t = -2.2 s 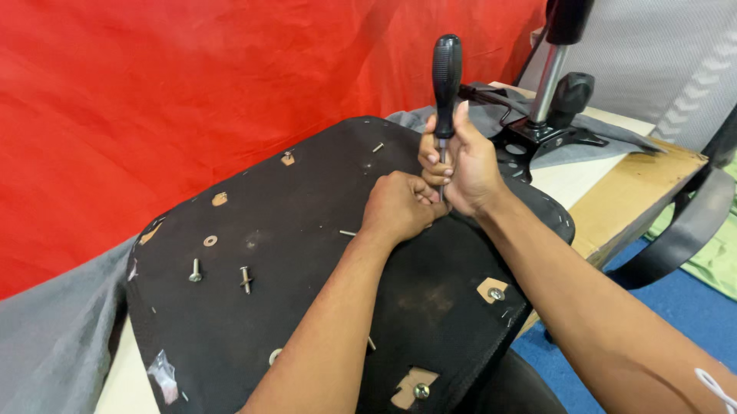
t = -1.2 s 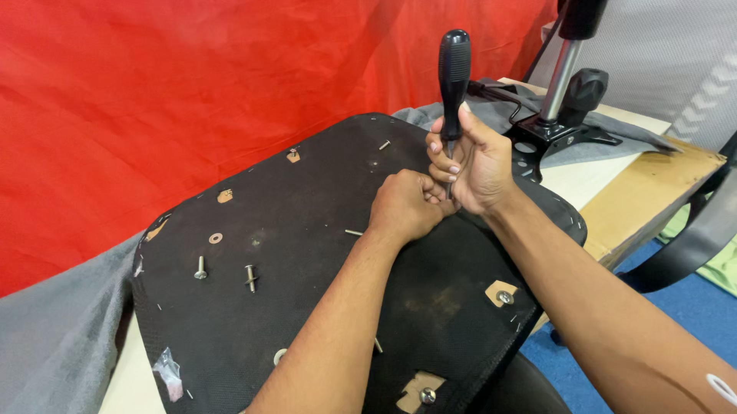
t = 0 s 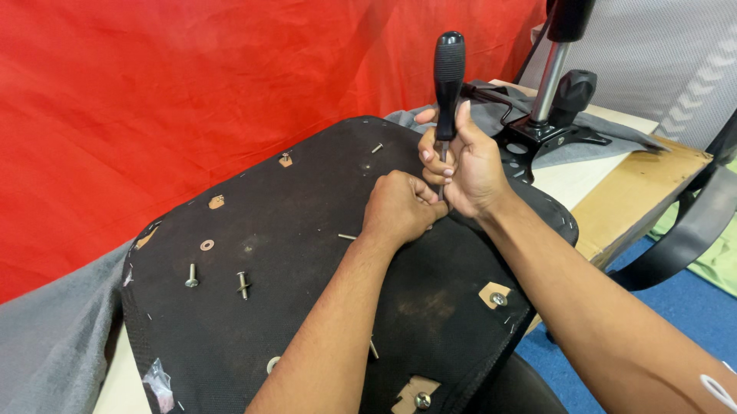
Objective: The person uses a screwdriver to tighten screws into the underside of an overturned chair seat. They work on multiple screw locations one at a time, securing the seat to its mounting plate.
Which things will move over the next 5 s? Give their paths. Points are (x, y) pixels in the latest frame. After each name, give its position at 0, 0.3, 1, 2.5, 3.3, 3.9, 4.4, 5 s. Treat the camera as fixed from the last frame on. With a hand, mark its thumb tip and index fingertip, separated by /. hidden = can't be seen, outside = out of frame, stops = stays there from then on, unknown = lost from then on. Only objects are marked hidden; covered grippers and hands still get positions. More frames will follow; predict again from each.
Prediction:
right hand: (471, 102)/(426, 123) (462, 106)/(431, 128) (463, 103)/(431, 129) (466, 107)/(437, 125) (464, 103)/(430, 120) (459, 111)/(448, 120) (484, 105)/(437, 117) (479, 96)/(433, 119)

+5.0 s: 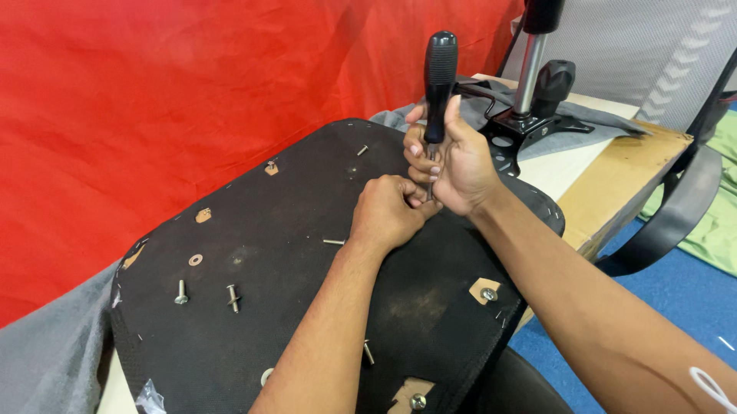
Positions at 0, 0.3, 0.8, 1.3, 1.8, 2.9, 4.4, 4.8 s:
left hand: (438, 210)/(418, 214) (436, 210)/(419, 207) (439, 209)/(421, 209) (438, 207)/(419, 209) (436, 207)/(423, 208) (434, 206)/(419, 207) (427, 195)/(423, 200) (428, 196)/(425, 194)
right hand: (461, 94)/(415, 120) (454, 101)/(422, 127) (452, 99)/(413, 126) (443, 109)/(417, 124) (451, 100)/(411, 123) (443, 107)/(414, 125) (444, 101)/(414, 122) (436, 112)/(419, 120)

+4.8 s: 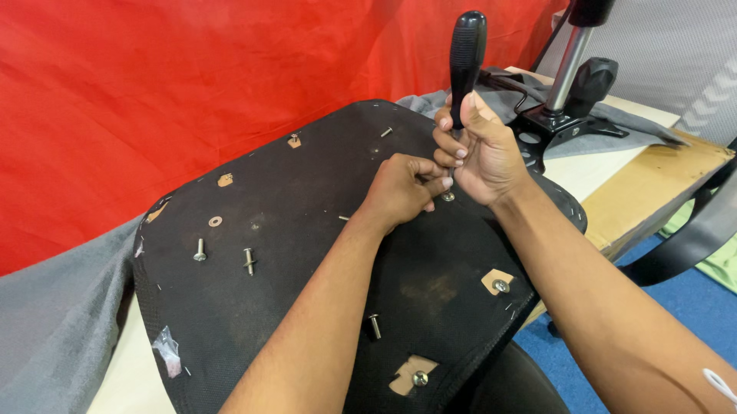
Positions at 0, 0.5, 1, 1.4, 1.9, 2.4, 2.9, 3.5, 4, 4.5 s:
left hand: (453, 182)/(450, 181) (455, 182)/(450, 185) (453, 181)/(451, 183) (453, 181)/(450, 183) (453, 185)/(451, 181) (453, 197)/(445, 189) stops
right hand: (473, 95)/(454, 103) (489, 83)/(441, 97) (484, 88)/(459, 100) (490, 81)/(451, 103) (480, 91)/(456, 101) (494, 81)/(458, 103) (484, 88)/(461, 105) (493, 83)/(455, 103) (488, 93)/(470, 99) (495, 82)/(447, 93)

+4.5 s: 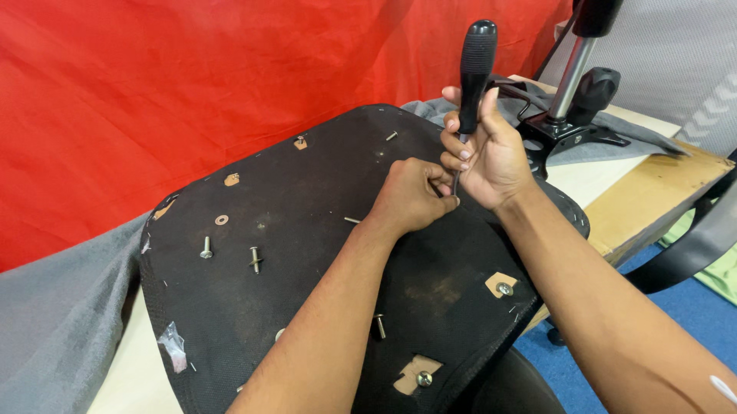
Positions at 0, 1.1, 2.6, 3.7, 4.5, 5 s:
left hand: (455, 204)/(448, 195) (461, 197)/(445, 192) (447, 198)/(448, 190) (454, 200)/(448, 192) (459, 186)/(454, 188) (460, 186)/(453, 189)
right hand: (499, 88)/(451, 97) (500, 85)/(458, 107) (501, 92)/(460, 113) (497, 90)/(452, 110) (487, 96)/(444, 104) (484, 100)/(461, 111)

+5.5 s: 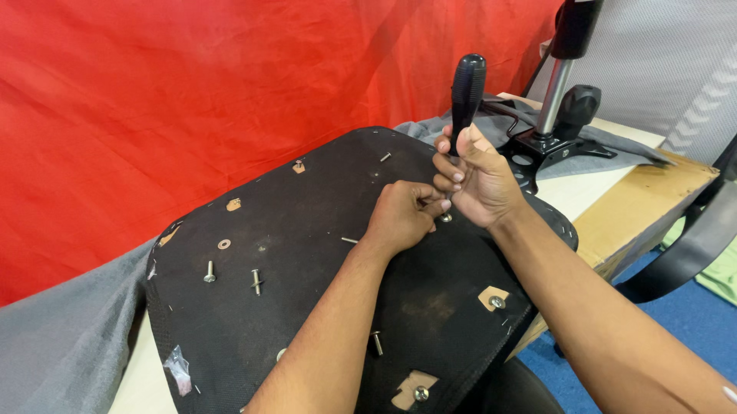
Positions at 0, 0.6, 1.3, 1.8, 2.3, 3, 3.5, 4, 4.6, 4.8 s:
left hand: (452, 202)/(445, 208) (454, 206)/(444, 210) (454, 206)/(448, 207) (453, 210)/(448, 207) (447, 221)/(446, 209) (451, 215)/(443, 214) (451, 218)/(440, 213) (444, 220)/(436, 217) stops
right hand: (466, 135)/(452, 132) (478, 117)/(440, 133) (474, 124)/(448, 137) (495, 117)/(441, 134) (475, 125)/(449, 140) (465, 131)/(453, 143) (458, 133)/(448, 132) (482, 117)/(443, 131) (465, 125)/(444, 138) (477, 123)/(439, 141)

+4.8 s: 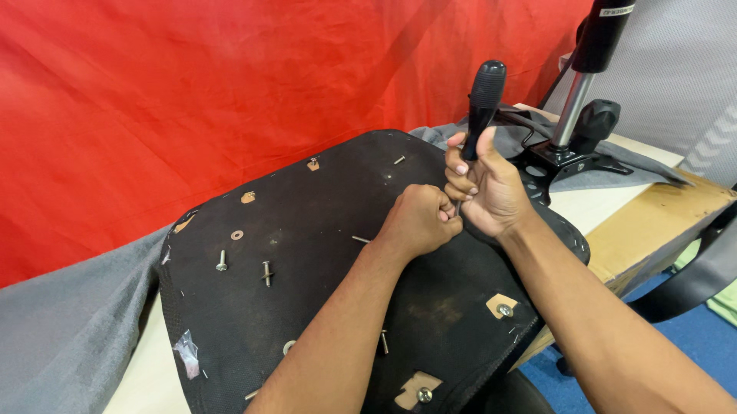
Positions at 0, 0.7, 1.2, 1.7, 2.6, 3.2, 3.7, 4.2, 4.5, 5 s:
small silver screw: (362, 239) (362, 239) (362, 239) (362, 239) (362, 239) (362, 239) (362, 239) (362, 239) (364, 238) (393, 175)
left hand: (455, 221)/(444, 224) (462, 223)/(449, 224) (462, 225)/(451, 221) (460, 224)/(444, 227) (463, 222)/(449, 219) (463, 225)/(445, 229) (465, 222)/(451, 221) (384, 215)/(373, 219) (361, 248)/(363, 231) (394, 177)/(391, 177)
right hand: (495, 129)/(456, 146) (474, 142)/(467, 146) (492, 127)/(462, 140) (505, 126)/(465, 139) (480, 140)/(468, 144) (494, 127)/(459, 141) (507, 124)/(460, 138) (480, 133)/(472, 141) stops

